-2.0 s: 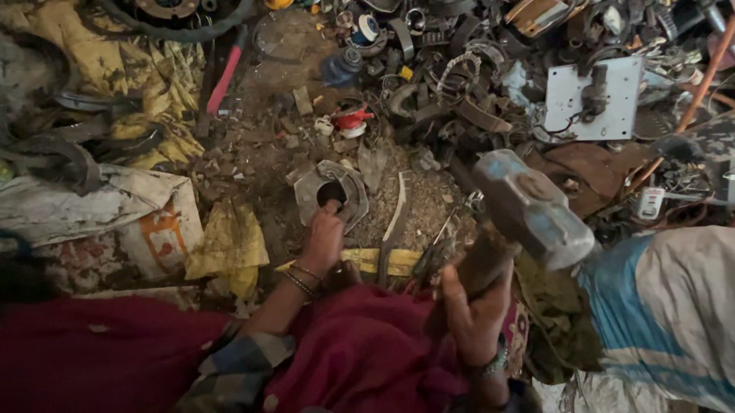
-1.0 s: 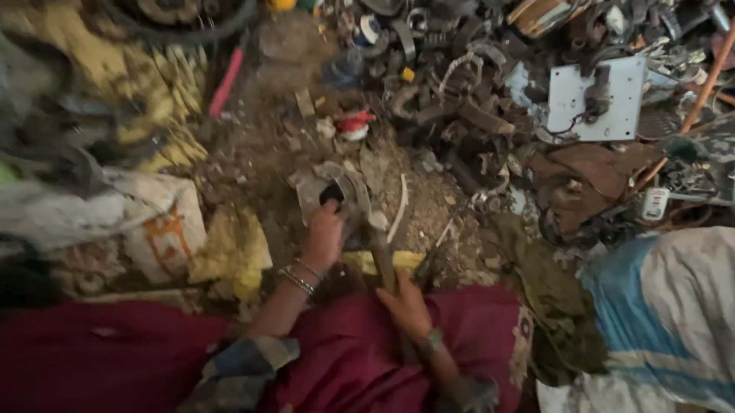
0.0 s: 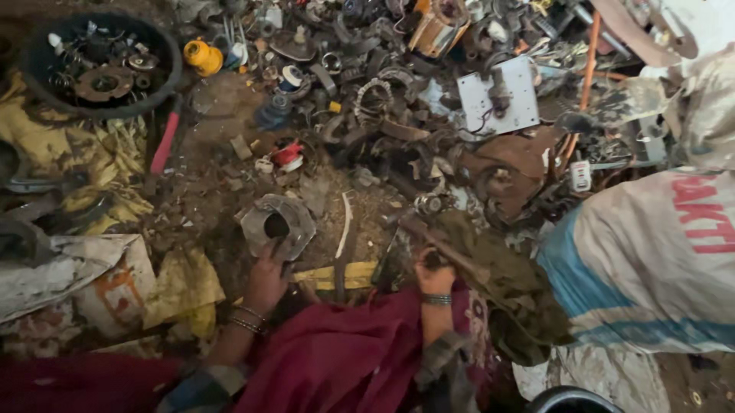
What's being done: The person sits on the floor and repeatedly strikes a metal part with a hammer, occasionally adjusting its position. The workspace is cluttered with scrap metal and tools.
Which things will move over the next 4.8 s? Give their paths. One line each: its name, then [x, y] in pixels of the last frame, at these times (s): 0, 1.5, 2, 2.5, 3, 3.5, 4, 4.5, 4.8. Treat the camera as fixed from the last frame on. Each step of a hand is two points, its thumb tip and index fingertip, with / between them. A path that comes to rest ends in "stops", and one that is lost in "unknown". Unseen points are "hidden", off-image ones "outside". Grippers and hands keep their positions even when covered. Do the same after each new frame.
long curved machete: [345, 241] [345, 241] [342, 246] [344, 242] [356, 246] [345, 243] [347, 247] [317, 245] [370, 207]
left hand: [291, 265]/[289, 237] [286, 294]/[291, 274] [273, 244]/[283, 219] [274, 226]/[282, 213] [278, 221]/[254, 207] [277, 237]/[273, 220] [277, 231]/[262, 214] [281, 238]/[272, 219] [280, 244]/[280, 220]
right hand: [455, 244]/[446, 234] [373, 268]/[372, 263] [330, 290]/[347, 276] [335, 275]/[338, 271] [358, 258]/[344, 256] [338, 272]/[336, 271] [343, 272]/[341, 263] [327, 295]/[333, 262] [346, 276]/[361, 254]

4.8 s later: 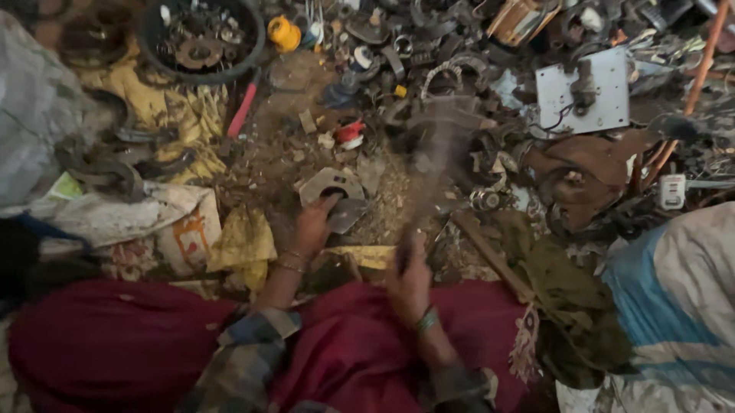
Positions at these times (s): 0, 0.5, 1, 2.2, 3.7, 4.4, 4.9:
long curved machete: [427, 189] [409, 180] [406, 213] [437, 177] [384, 213] [399, 217] [376, 215]
right hand: [393, 255]/[411, 236] [395, 249]/[406, 235] [396, 257]/[405, 243] [408, 246]/[419, 240] [393, 258]/[405, 245] [394, 259]/[400, 248] [386, 260]/[393, 251]

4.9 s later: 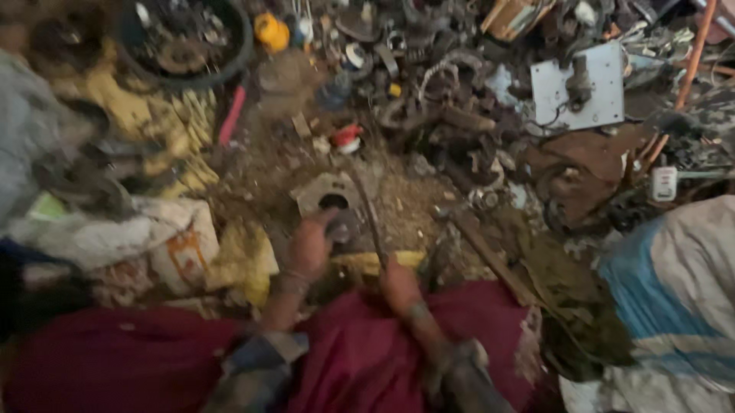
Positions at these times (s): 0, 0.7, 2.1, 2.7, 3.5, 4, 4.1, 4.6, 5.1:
long curved machete: [371, 218] [430, 166] [431, 195] [376, 213] [454, 163] [391, 197] [397, 197] [360, 210] [593, 309]
right hand: [382, 263]/[389, 253] [409, 248]/[417, 241] [404, 247]/[414, 239] [384, 250]/[393, 248] [409, 243]/[424, 232] [389, 256]/[399, 254] [388, 256]/[399, 254] [385, 264]/[392, 258] [459, 249]/[453, 248]

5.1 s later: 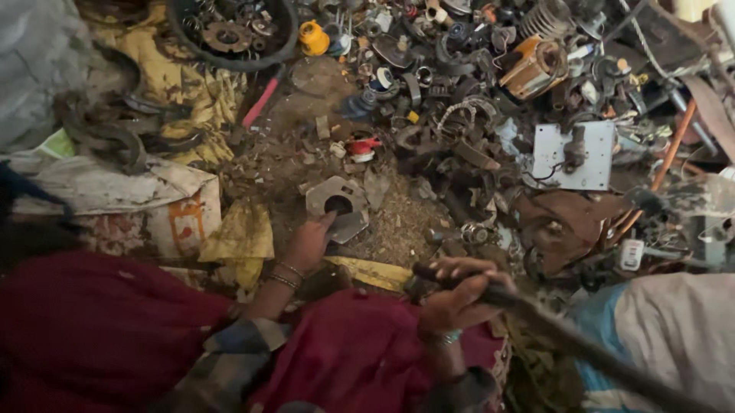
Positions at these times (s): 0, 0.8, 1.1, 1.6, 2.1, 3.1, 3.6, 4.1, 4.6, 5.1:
long curved machete: [563, 338] [384, 226] [559, 248] [455, 196] [429, 215] [382, 236] [570, 284] [583, 265] [475, 205] [398, 227]
left hand: [325, 229]/[334, 208] [324, 226]/[331, 213] [321, 226]/[329, 213] [323, 227]/[329, 213] [327, 225]/[330, 216] [330, 220]/[331, 224] [327, 230]/[332, 213] [322, 230]/[329, 209] [327, 239]/[333, 217] [328, 230]/[332, 217]
right hand: [449, 266]/[444, 265] [382, 274]/[392, 269] [431, 254]/[443, 250] [410, 262]/[427, 254] [400, 269]/[413, 263] [389, 274]/[395, 267] [416, 262]/[421, 253] [445, 259]/[450, 255] [425, 260]/[435, 257] [386, 278]/[396, 276]

